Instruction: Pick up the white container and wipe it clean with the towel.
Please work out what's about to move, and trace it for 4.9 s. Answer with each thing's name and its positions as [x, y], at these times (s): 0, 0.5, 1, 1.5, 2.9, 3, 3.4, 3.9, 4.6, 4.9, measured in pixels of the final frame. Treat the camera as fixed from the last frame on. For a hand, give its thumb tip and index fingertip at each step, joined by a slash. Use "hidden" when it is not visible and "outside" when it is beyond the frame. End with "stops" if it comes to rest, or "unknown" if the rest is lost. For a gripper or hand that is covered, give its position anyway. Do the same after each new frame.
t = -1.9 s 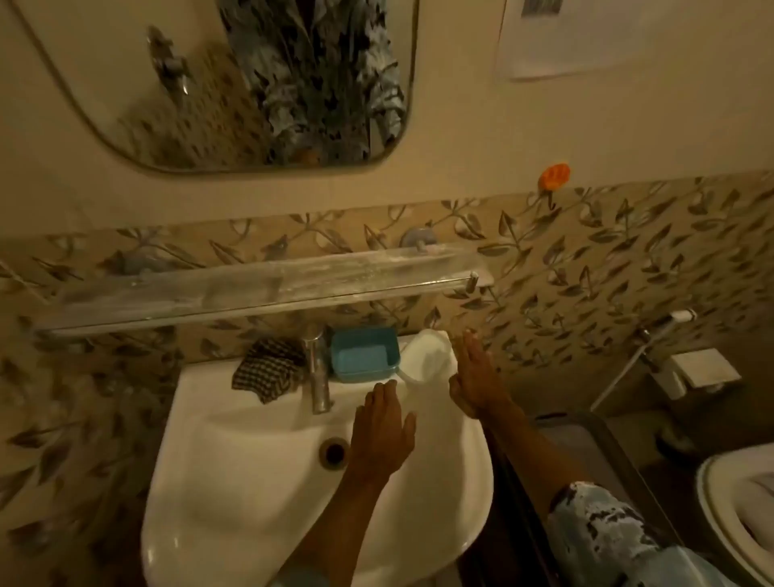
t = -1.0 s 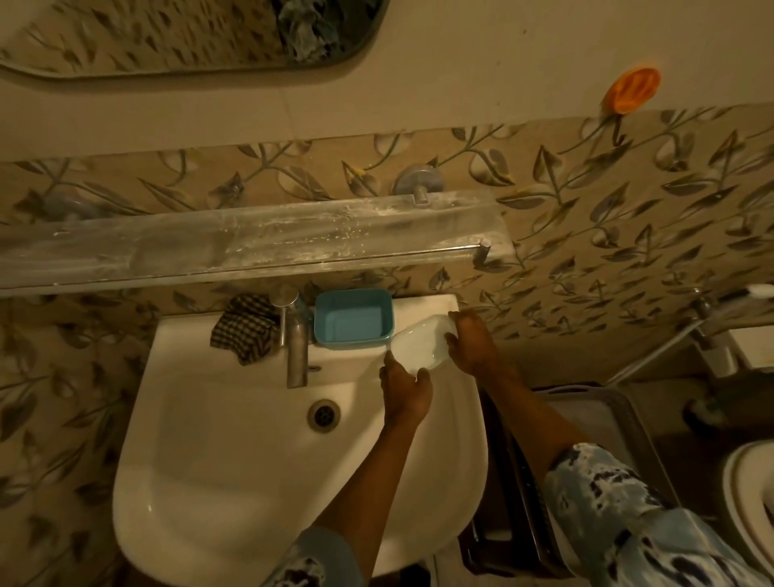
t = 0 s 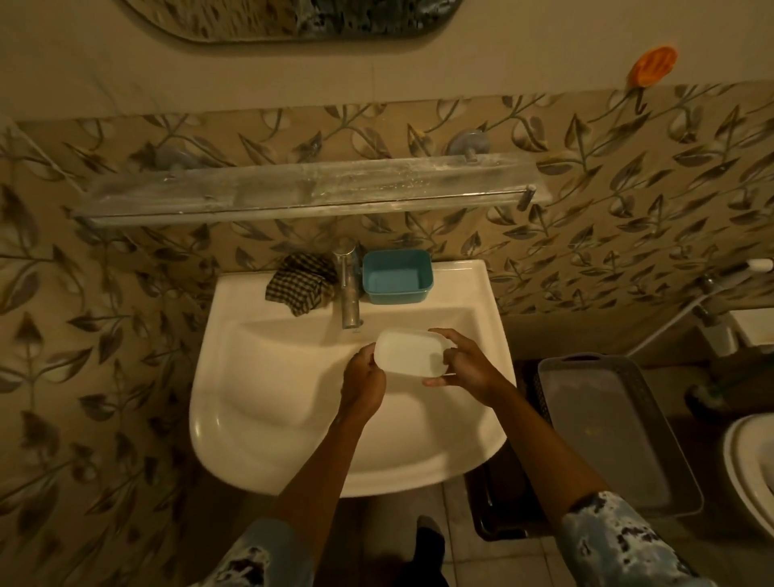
white plastic container: [412, 353] [423, 342] [427, 307] [409, 321] [438, 356] [440, 357] [429, 347] [382, 348] [420, 409] [436, 377]
checkered towel: [301, 283] [301, 283] [301, 283] [301, 283] [313, 276] [313, 278] [288, 306] [325, 299] [425, 364] [419, 338]
left hand: [382, 364]/[386, 344] [312, 402]/[323, 379] [299, 410]/[313, 387] [293, 411]/[309, 392] [317, 301]/[296, 267] [325, 304]/[296, 265] [293, 308]/[280, 310] [342, 315]/[325, 289] [406, 386]/[421, 381] [403, 374]/[417, 334]
right hand: [436, 362]/[427, 336] [446, 349]/[442, 319] [452, 328]/[444, 284] [433, 336]/[422, 300] [471, 357]/[460, 349] [469, 358]/[458, 350] [445, 369]/[434, 337] [398, 365]/[392, 317] [431, 363]/[401, 354] [441, 333]/[421, 315]

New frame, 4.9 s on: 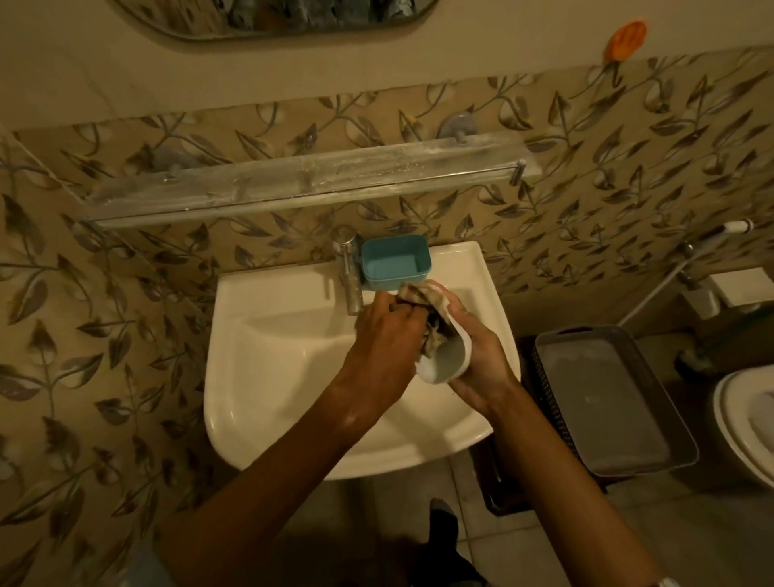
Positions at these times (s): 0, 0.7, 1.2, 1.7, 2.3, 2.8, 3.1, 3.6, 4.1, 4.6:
white plastic container: [445, 349] [447, 340] [461, 336] [466, 345] [440, 321] [457, 330] [447, 355] [441, 315] [440, 320] [416, 371]
checkered towel: [424, 315] [420, 340] [451, 374] [437, 298] [431, 374] [463, 363] [435, 308] [429, 399] [360, 319] [405, 294]
left hand: [413, 351]/[422, 311] [408, 302]/[422, 297] [438, 377]/[451, 375] [430, 347]/[439, 318] [446, 358]/[460, 353] [449, 391]/[460, 376] [436, 326]/[441, 303] [442, 358]/[453, 346] [346, 302]/[355, 288] [388, 294]/[378, 259]
right hand: [446, 306]/[425, 292] [445, 319]/[427, 295] [454, 315]/[424, 309] [460, 300]/[440, 299] [447, 309]/[429, 280] [470, 316]/[455, 289] [459, 322]/[442, 294] [449, 296]/[441, 259] [453, 281]/[429, 288] [415, 310]/[394, 309]

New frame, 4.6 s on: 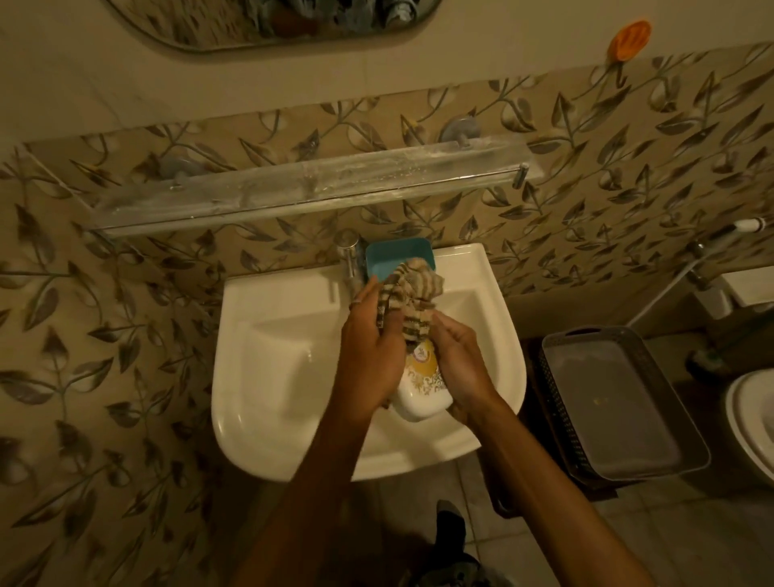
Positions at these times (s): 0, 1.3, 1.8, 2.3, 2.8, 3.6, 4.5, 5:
white plastic container: [421, 375] [418, 357] [400, 372] [403, 314] [443, 294] [420, 318] [417, 318] [417, 361]
checkered towel: [409, 300] [370, 363] [353, 290] [413, 365] [436, 346] [432, 377] [454, 374] [405, 368]
left hand: [393, 299]/[383, 263] [370, 330]/[383, 317] [345, 308]/[358, 293] [427, 423]/[426, 364] [454, 400]/[462, 343] [404, 394]/[411, 333] [451, 400]/[471, 339] unknown
right hand: [420, 315]/[399, 314] [377, 321]/[413, 322] [407, 345]/[374, 329] [426, 324]/[399, 340] [496, 289]/[422, 297] [450, 304]/[394, 303] [428, 371]/[415, 347] unknown

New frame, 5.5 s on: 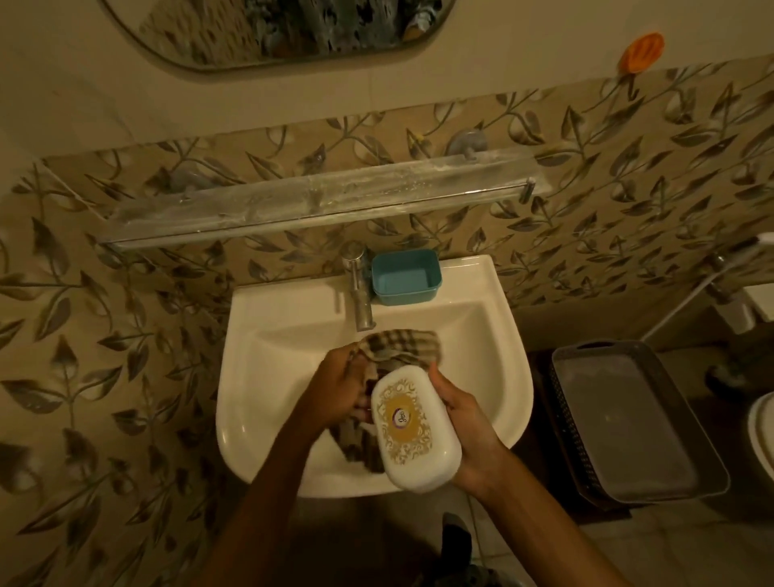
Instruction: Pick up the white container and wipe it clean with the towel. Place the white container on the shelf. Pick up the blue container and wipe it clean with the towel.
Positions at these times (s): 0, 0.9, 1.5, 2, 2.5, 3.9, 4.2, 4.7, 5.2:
white plastic container: [415, 427] [425, 387] [369, 303] [262, 196] [273, 178] [270, 196] stops
checkered towel: [375, 381] [327, 296] [282, 299] [282, 299] [282, 299] [330, 300] [296, 325] [427, 335] [448, 378]
blue plastic container: [405, 276] [405, 276] [405, 276] [405, 276] [405, 276] [405, 276] [417, 312] [425, 294] [434, 311]
left hand: [364, 351]/[382, 354] [310, 288]/[310, 288] [310, 332]/[302, 297] [249, 230]/[201, 183] [258, 200]/[234, 173] [318, 315]/[307, 299] [302, 307]/[293, 318] [434, 359]/[432, 312] [447, 410]/[451, 371]
right hand: [429, 365]/[384, 381] [436, 350]/[417, 356] [393, 283]/[399, 284] [288, 228]/[314, 178] [300, 201]/[320, 173] [417, 298]/[406, 280] [423, 298]/[428, 317] [438, 321]/[416, 311] [447, 326]/[432, 314]

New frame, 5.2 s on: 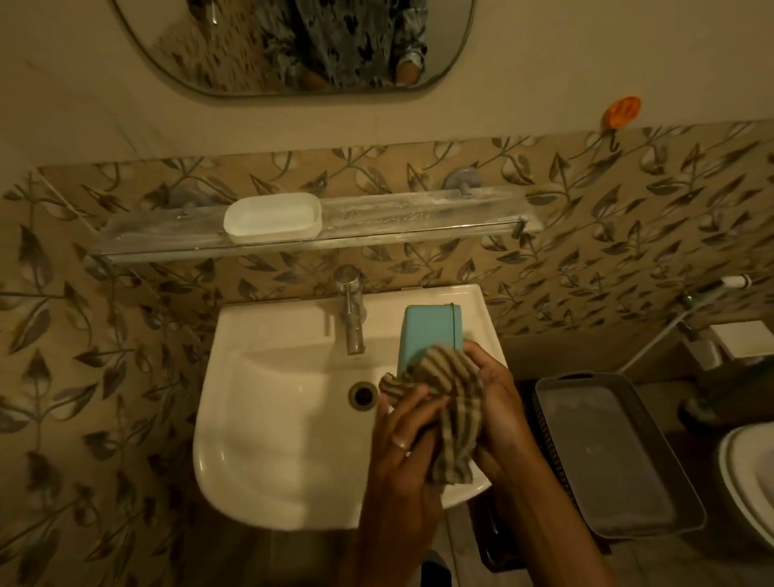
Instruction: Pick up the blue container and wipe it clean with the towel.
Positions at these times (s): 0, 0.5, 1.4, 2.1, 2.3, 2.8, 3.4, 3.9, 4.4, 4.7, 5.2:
checkered towel: [444, 404] [297, 374] [369, 358] [342, 354] [349, 361] [310, 367] [387, 389] [372, 438] [399, 419] [295, 383] [411, 358]
blue plastic container: [431, 336] [418, 371] [420, 393] [459, 368] [420, 381] [395, 390] [445, 419] [444, 452] [418, 474] [440, 410] [451, 421]
left hand: [443, 437]/[448, 397] [287, 366]/[291, 354] [369, 348]/[382, 329] [336, 330]/[343, 321] [363, 364]/[374, 342] [323, 381]/[307, 332] [383, 384]/[371, 328] [405, 413]/[403, 384] [413, 389]/[394, 361] [253, 356]/[246, 351] [422, 362]/[414, 325]
right hand: [443, 352]/[428, 340] [474, 308]/[436, 351] [470, 336]/[462, 386] [523, 316]/[470, 325] [459, 322]/[430, 340] [462, 307]/[437, 364] [470, 331]/[448, 381] [499, 353]/[489, 417] [427, 368]/[418, 376] [465, 348]/[464, 387] [462, 359]/[451, 401]

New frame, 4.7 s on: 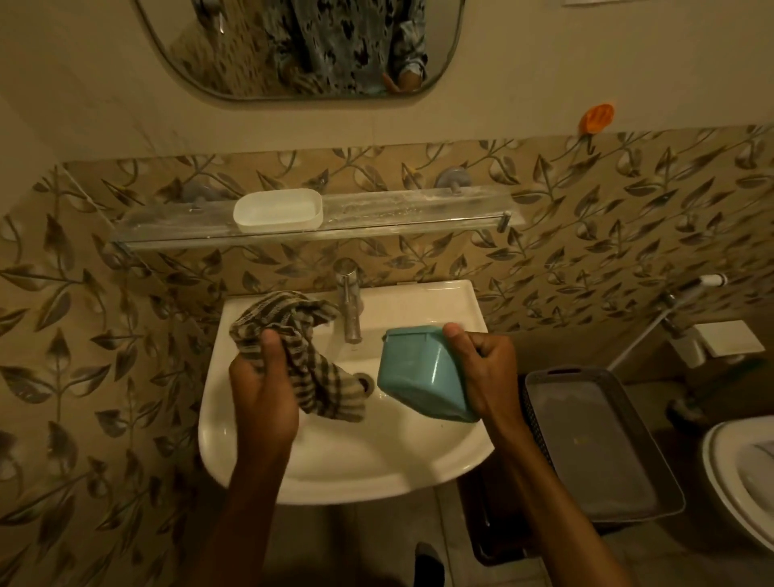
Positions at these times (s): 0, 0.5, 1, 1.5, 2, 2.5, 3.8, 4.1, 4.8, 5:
checkered towel: [299, 351] [400, 326] [432, 363] [420, 360] [312, 370] [371, 290] [492, 332] [449, 323] [369, 308] [334, 348]
blue plastic container: [426, 372] [437, 379] [479, 365] [470, 377] [443, 371] [424, 343] hidden hidden [431, 328] [446, 287]
left hand: [262, 328]/[254, 328] [411, 331]/[404, 295] [449, 392]/[422, 329] [424, 350]/[405, 317] [291, 358]/[296, 348] [373, 313]/[373, 290] [488, 355]/[498, 309] unknown
right hand: [449, 321]/[451, 363] [447, 332]/[437, 371] [444, 339]/[449, 381] [438, 353]/[458, 396] [487, 339]/[441, 345] [470, 330]/[435, 319] unknown

